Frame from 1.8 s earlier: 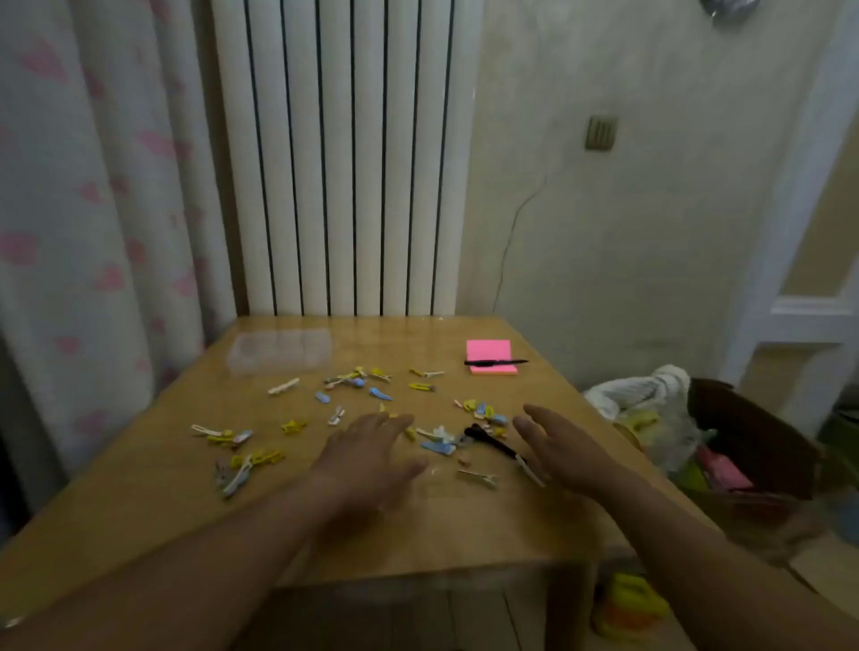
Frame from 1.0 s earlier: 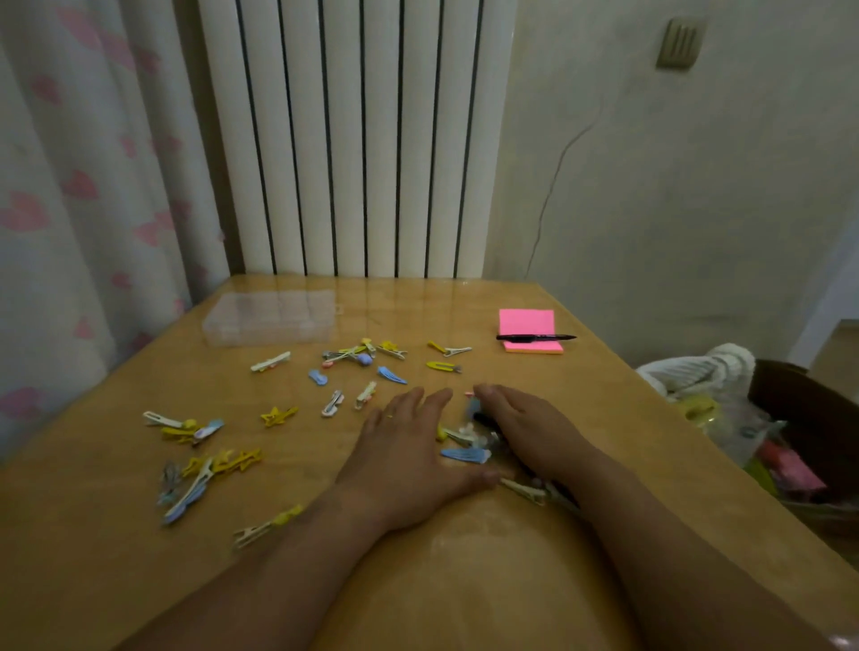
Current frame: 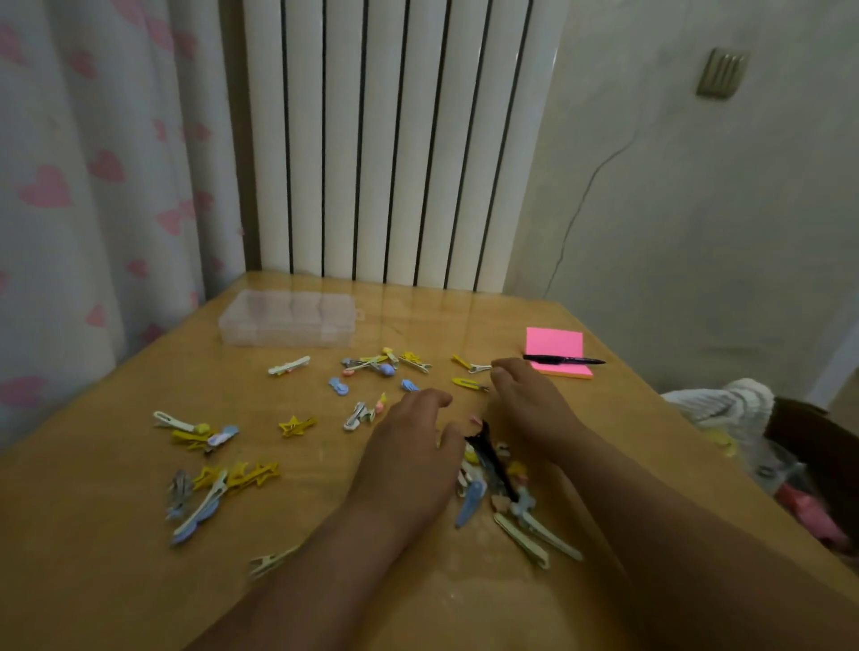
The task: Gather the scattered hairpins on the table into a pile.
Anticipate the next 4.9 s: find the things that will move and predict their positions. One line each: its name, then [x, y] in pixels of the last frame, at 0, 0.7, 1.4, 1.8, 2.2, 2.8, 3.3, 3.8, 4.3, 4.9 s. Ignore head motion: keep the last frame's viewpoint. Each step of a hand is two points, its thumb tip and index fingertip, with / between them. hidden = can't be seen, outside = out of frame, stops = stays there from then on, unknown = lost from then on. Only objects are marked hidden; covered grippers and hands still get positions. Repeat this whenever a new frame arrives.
long black hair clip: [491, 458] [491, 458] [491, 458] [491, 458] [491, 458] [491, 458] [493, 455] [488, 469] [443, 443] [454, 451]
long white hairpin with blue discs: [200, 510] [200, 510] [200, 510] [200, 510] [201, 510] [202, 510] [202, 510] [348, 512] hidden hidden
long pale hairpin with light blue flowers: [544, 529] [544, 529] [544, 529] [544, 529] [544, 529] [544, 529] [544, 529] [549, 530] [515, 524] [472, 516]
yellow open star hairpin: [295, 425] [295, 425] [295, 425] [295, 425] [299, 426] [323, 437] [348, 449] stops
long yellow multi-star hairpin: [239, 477] [239, 477] [239, 477] [239, 477] [239, 477] [248, 472] [255, 469] [387, 489] hidden hidden
small white hairpin: [356, 416] [356, 416] [356, 416] [356, 416] [356, 416] [374, 422] [372, 423] hidden hidden hidden
yellow snap hair clip: [468, 384] [460, 417] hidden hidden hidden hidden hidden hidden hidden hidden
cream hairpin with pink ornament: [364, 364] [364, 364] [399, 405] [420, 430] [399, 437] [399, 437] [399, 437] hidden hidden hidden
left hand: [453, 419]/[452, 390] [394, 403]/[397, 379] [362, 389]/[360, 367] [369, 384]/[379, 360] [312, 371]/[303, 349] [380, 384]/[406, 394] [270, 404]/[279, 405] [408, 408]/[413, 396] [464, 509]/[419, 396] [460, 535]/[412, 394]
right hand: [498, 369]/[490, 367] [451, 359]/[433, 385] [382, 390]/[367, 388] [443, 370]/[435, 370] [384, 373]/[371, 366] [404, 370]/[401, 393] [486, 394]/[477, 393] [513, 428]/[505, 411] [455, 428]/[458, 405] [475, 365]/[459, 379]

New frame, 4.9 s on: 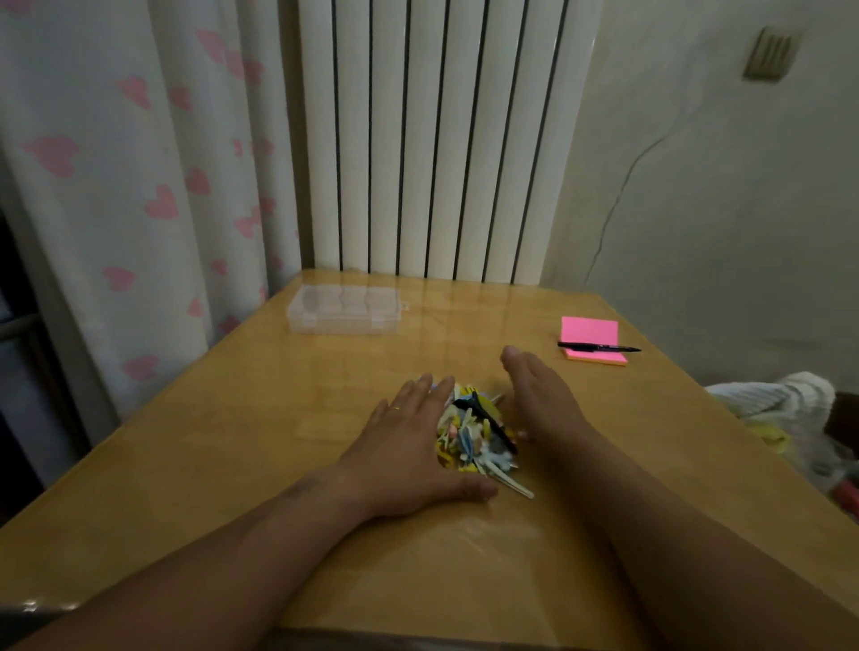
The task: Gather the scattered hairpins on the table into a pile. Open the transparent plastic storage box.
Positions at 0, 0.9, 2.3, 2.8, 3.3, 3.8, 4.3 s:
transparent plastic storage box: [345, 307] [345, 307] [384, 316] [520, 368] [534, 370] [517, 365] [506, 367]
left hand: [496, 488]/[454, 373] [499, 467]/[474, 360] [355, 322]/[333, 308] [458, 350]/[445, 377] [510, 397]/[495, 341] [509, 275]/[473, 281] [460, 319]/[433, 326]
right hand: [511, 347]/[496, 361] [477, 371]/[459, 386] [434, 326]/[431, 313] [554, 396]/[572, 367] [538, 401]/[583, 367] [542, 399]/[565, 376] [550, 375]/[562, 387]

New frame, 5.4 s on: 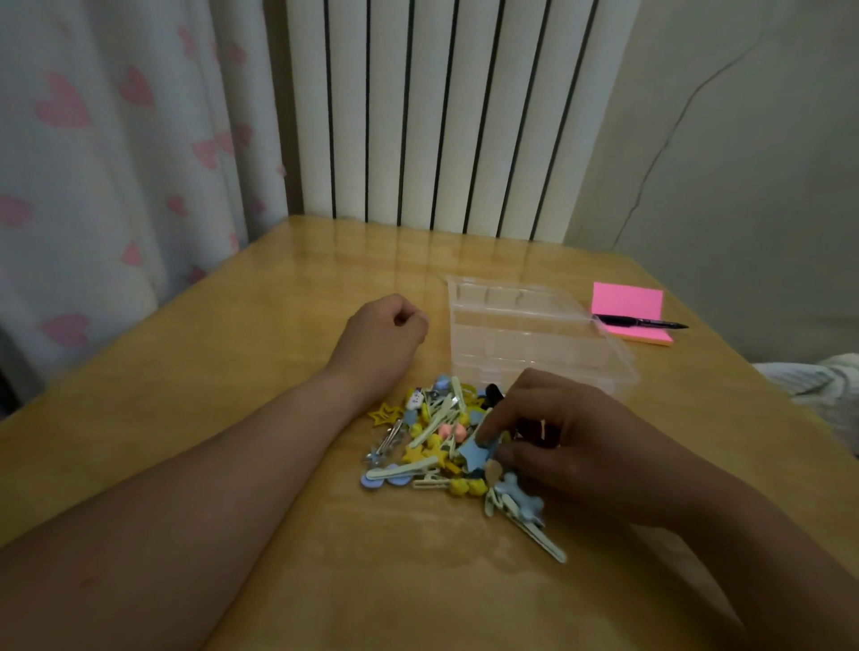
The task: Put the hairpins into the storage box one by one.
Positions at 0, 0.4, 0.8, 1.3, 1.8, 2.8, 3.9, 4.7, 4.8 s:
blue snap hair clip: hidden [503, 410] [552, 337] [471, 301] [469, 312] [463, 339] stops
left hand: [423, 313]/[422, 333] [425, 313]/[430, 330] [439, 323]/[443, 338] [432, 316]/[434, 335] [427, 316]/[430, 335] [433, 323]/[436, 345] [440, 322]/[429, 348] [435, 326]/[432, 356] [436, 326]/[433, 354]
right hand: [498, 448]/[480, 442] [533, 409]/[527, 415] [553, 350]/[552, 360] [473, 313]/[480, 323] [487, 296]/[490, 309] [501, 409]/[491, 406] [490, 300]/[492, 313] [517, 448]/[501, 439] [512, 443]/[502, 437]

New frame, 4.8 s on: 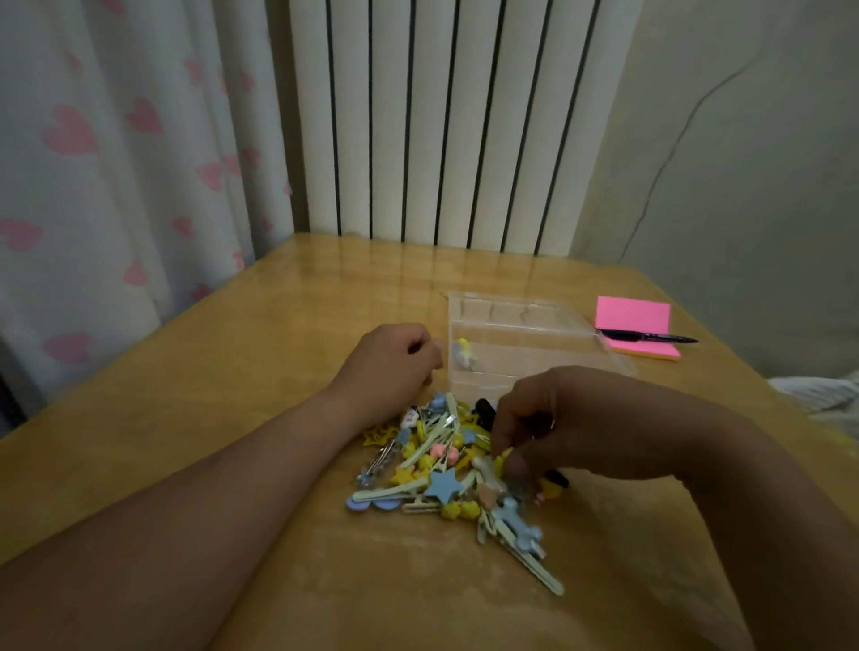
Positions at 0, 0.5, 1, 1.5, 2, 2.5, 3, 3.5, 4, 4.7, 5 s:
cream hairpin with pink ornament: hidden hidden hidden hidden hidden [429, 340] [476, 333] [473, 342] stops
right hand: [506, 464]/[496, 458] [497, 306]/[503, 313] [459, 339]/[475, 343] [492, 329]/[491, 335] [428, 448]/[404, 445] [445, 353]/[446, 362] [492, 338]/[496, 346] [517, 304]/[514, 313] [449, 472]/[420, 449] [455, 455]/[431, 444] [490, 335]/[478, 333]

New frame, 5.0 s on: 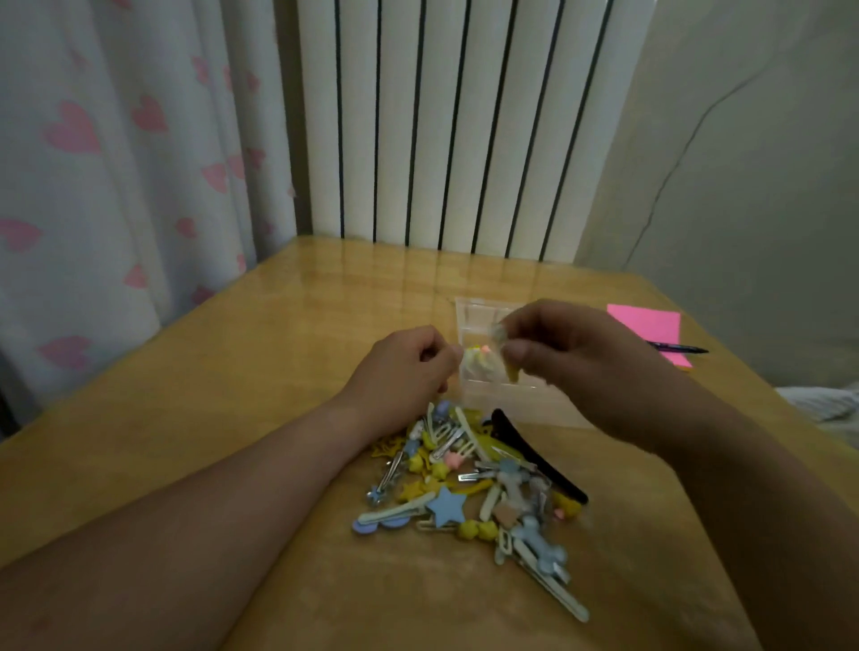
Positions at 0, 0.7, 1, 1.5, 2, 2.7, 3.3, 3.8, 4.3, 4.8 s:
left hand: [458, 349]/[446, 371] [475, 357]/[456, 347] [473, 353]/[458, 349] [477, 359]/[481, 354] [464, 362]/[474, 348] [456, 346]/[463, 341] [445, 339]/[458, 334] [469, 358]/[473, 353] [469, 355]/[475, 347] [453, 359]/[465, 341]
right hand: [508, 346]/[496, 344] [508, 355]/[512, 356] [503, 333]/[517, 347] [494, 365]/[495, 370] [454, 424]/[476, 422] [460, 414]/[465, 423] [466, 382]/[469, 403] [521, 346]/[536, 353] [531, 315]/[537, 335] [445, 469]/[455, 460]

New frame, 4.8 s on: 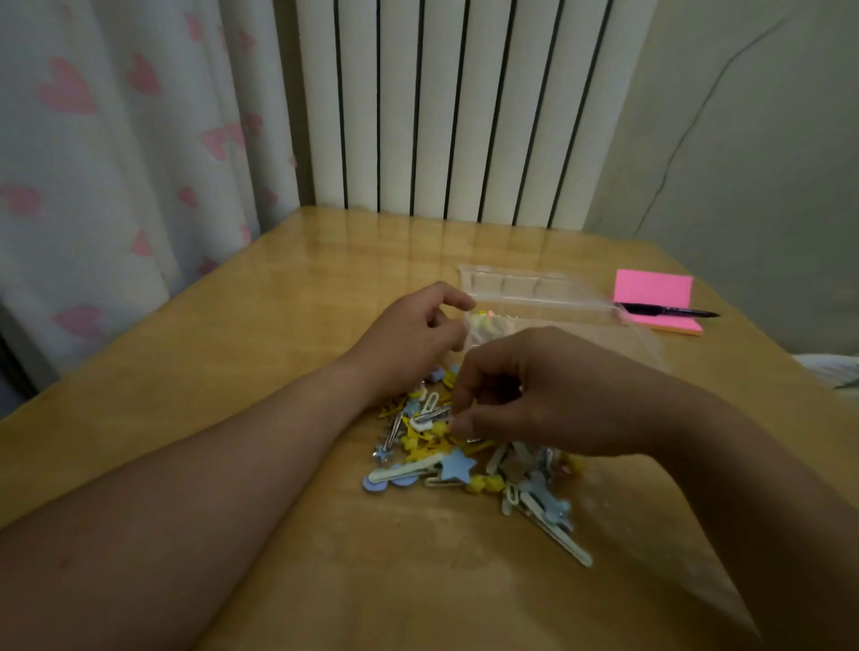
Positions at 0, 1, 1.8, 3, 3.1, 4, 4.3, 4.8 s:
long white hairpin with blue discs: [401, 472] [449, 446] [434, 438] [434, 438] [434, 438] [434, 438] [429, 430] [560, 282]
left hand: [460, 322]/[472, 305] [459, 327]/[469, 309] [466, 323]/[470, 310] [462, 316]/[466, 309] [462, 316]/[467, 307] [470, 328]/[481, 324] stops
right hand: [453, 425]/[462, 417] [466, 422]/[454, 412] [491, 310]/[492, 319] [547, 287]/[550, 306] [550, 274]/[549, 293] [454, 429]/[449, 407] [444, 427]/[454, 425] [569, 283]/[565, 299]

